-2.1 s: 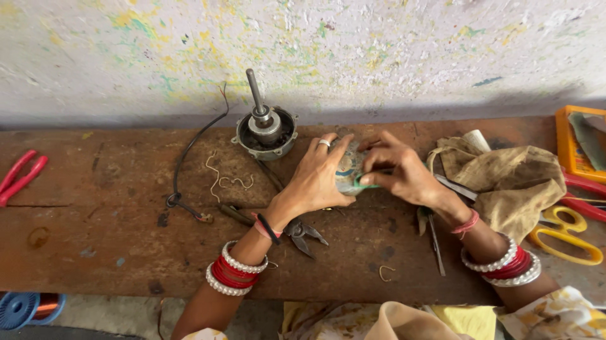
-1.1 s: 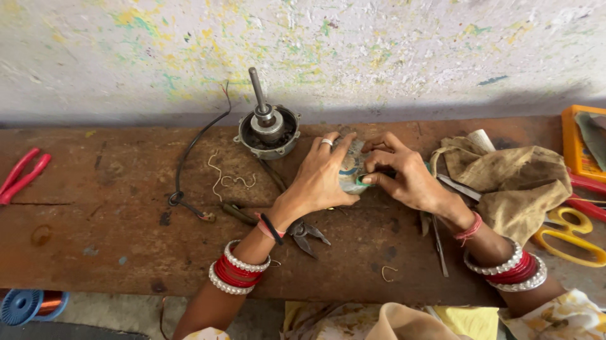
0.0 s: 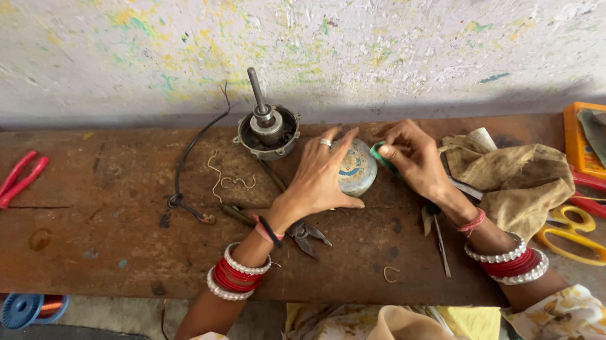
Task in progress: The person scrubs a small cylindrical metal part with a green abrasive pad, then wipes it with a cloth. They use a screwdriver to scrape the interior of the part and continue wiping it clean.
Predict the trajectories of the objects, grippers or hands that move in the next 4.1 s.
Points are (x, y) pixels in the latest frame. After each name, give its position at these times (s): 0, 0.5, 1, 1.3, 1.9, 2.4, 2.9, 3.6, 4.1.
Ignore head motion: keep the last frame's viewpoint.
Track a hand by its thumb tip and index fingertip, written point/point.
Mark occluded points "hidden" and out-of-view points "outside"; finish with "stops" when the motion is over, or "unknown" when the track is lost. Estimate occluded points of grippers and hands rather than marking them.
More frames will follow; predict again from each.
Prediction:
green abrasive pad: (382, 155) (378, 157) (373, 177) (365, 177) (366, 182) (367, 181) (371, 177) (376, 165) (379, 156)
right hand: (381, 151)/(385, 144) (380, 162)/(378, 153) (365, 186)/(362, 174) (361, 184)/(363, 169) (360, 190)/(364, 184) (365, 188)/(368, 182) (372, 182)/(376, 175) (373, 182)/(372, 182) (384, 156)/(392, 150)

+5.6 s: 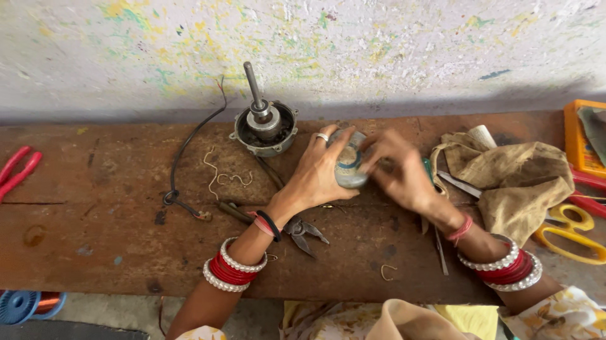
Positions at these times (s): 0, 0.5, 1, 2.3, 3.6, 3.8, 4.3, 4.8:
green abrasive pad: hidden (354, 188) (359, 183) (370, 153) (378, 162) (398, 145) (391, 143) (387, 147)
left hand: (355, 194)/(351, 127) (360, 194)/(351, 128) (358, 192)/(349, 126) (355, 191)/(344, 120) (355, 190)/(340, 120) (363, 193)/(344, 119) (335, 141)/(330, 126) (363, 177)/(349, 130)
right hand: (363, 165)/(362, 163) (355, 186)/(364, 180) (357, 188)/(365, 181) (370, 157)/(381, 155) (375, 157)/(385, 155) (401, 129)/(402, 130) (400, 138)/(391, 132) (397, 141)/(396, 135)

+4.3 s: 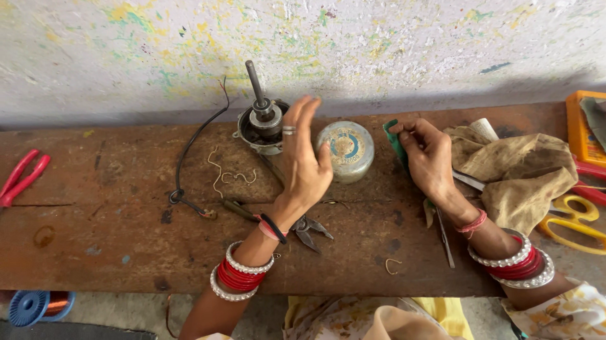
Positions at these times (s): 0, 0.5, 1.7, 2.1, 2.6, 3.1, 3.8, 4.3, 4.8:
green abrasive pad: (393, 137) (388, 143) (418, 208) stops
tan cloth rag: (516, 170) (516, 170) (509, 180) (469, 203) (468, 178) (466, 169) (398, 149) (409, 149) (410, 150)
left hand: (337, 136)/(333, 122) (366, 172)/(351, 126) (302, 125)/(368, 120) (329, 143)/(394, 147) (348, 151)/(350, 130) (355, 186)/(355, 119) (359, 185)/(326, 104) stops
right hand: (402, 133)/(393, 127) (399, 136)/(398, 130) (494, 118)/(483, 116) (374, 171)/(372, 158) (474, 119)/(480, 105) (490, 164)/(485, 151) (339, 172)/(328, 133) (359, 151)/(348, 123) (378, 143)/(377, 116)

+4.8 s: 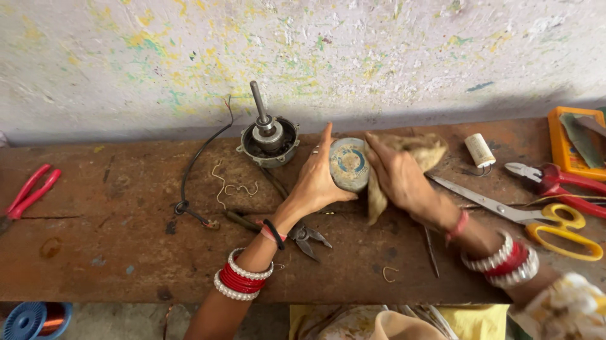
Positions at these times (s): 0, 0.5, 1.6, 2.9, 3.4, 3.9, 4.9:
round metal motor cover: (348, 165) (343, 154) (349, 162) (352, 161) (352, 160) (351, 159) (338, 165)
tan cloth rag: (400, 162) (405, 178) (439, 166) (455, 173) stops
green screwdriver handle: (417, 185) (417, 185) (417, 185) (436, 146) (456, 120) (479, 97) (388, 102)
metal screwdriver shaft: (431, 250) (431, 250) (431, 250) hidden hidden (406, 130) (402, 144)
left hand: (355, 197)/(325, 122) (352, 176)/(317, 125) (359, 180)/(334, 153) (363, 179)/(336, 162) (362, 178)/(337, 163) (362, 177)/(336, 162) (359, 196)/(351, 180)
right hand: (371, 157)/(369, 133) (415, 145)/(409, 133) (460, 98)/(449, 107) (430, 173)/(430, 166) (422, 135)/(426, 138) (435, 104)/(415, 129) (404, 130)/(383, 146)

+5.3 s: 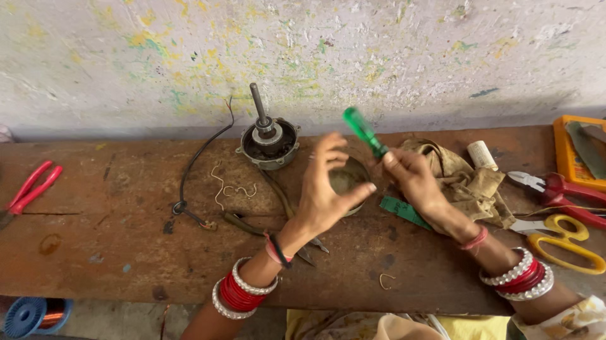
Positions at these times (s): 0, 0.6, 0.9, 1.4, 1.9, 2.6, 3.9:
round metal motor cover: (346, 184) (346, 184) (346, 184) (346, 184) (346, 184) (346, 184) (344, 170)
green screwdriver handle: (364, 130) (338, 158) (336, 158) (333, 157) (337, 161) (303, 165) (293, 179)
metal screwdriver shaft: hidden hidden hidden hidden hidden (387, 138) (398, 129)
left hand: (369, 188)/(338, 142) (347, 164)/(346, 151) (343, 162)/(341, 149) (344, 163)/(337, 150) (349, 167)/(340, 154) (306, 170)/(297, 165) (366, 202)/(356, 200)
right hand: (387, 157)/(377, 171) (367, 174)/(379, 184) (364, 179)/(374, 195) (373, 174)/(374, 174) (371, 173)/(371, 168) (398, 145)/(387, 160) (389, 155)/(394, 154)

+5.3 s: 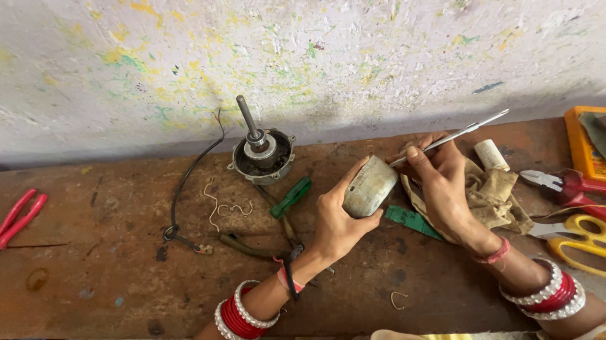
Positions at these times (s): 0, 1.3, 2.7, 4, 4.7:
round metal motor cover: (369, 187) (362, 188) (364, 199) (366, 184) (380, 188)
metal screwdriver shaft: (449, 138) (396, 93) (406, 106) (410, 103) (420, 110)
left hand: (381, 212)/(365, 159) (371, 192)/(353, 146) (372, 200)/(356, 153) (314, 166)/(298, 128) outside/(347, 326)
right hand: (411, 153)/(417, 151) (370, 129)/(377, 123) (377, 128)/(369, 135) (386, 130)/(379, 144) (399, 141)/(393, 154)

